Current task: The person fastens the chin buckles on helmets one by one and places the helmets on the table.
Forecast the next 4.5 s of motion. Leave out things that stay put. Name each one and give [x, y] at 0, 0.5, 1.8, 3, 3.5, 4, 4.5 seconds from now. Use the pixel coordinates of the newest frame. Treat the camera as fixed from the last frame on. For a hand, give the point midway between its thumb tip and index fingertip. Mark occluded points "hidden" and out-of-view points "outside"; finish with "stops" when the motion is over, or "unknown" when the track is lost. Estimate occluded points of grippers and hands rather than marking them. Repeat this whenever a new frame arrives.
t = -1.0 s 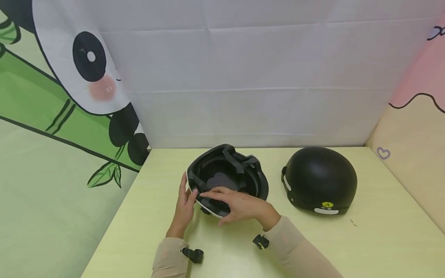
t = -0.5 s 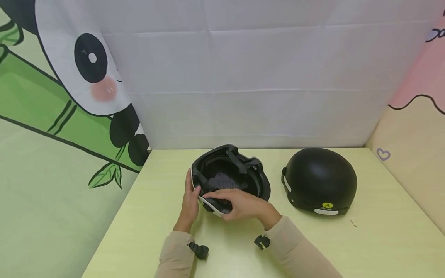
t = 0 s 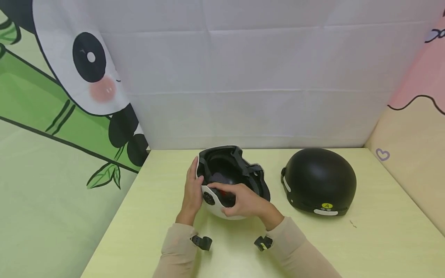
white helmet with black lining: [232, 183] [225, 184] [217, 193] [222, 184] stops
left hand: [193, 165] [197, 154] [198, 157] [185, 177] [184, 184] stops
right hand: [209, 197] [209, 187] [210, 189] [225, 175] [224, 176] [224, 173] [221, 170]

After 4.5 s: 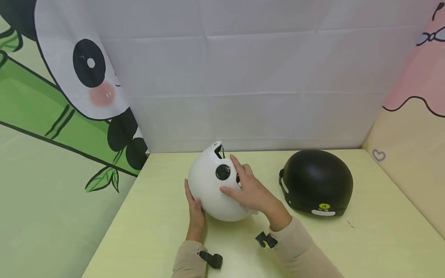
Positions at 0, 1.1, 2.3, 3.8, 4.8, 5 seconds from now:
white helmet with black lining: [220, 184] [222, 181] [213, 184] [221, 190] [223, 194] [223, 195]
left hand: [186, 186] [189, 180] [196, 166] [216, 164] [223, 167] [225, 168]
right hand: [220, 170] [203, 177] [218, 169] [234, 173] [235, 176] [236, 178]

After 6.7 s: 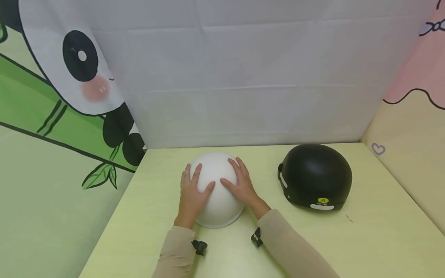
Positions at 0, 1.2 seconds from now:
white helmet with black lining: [216, 189] [197, 183]
right hand: [219, 168] [199, 162]

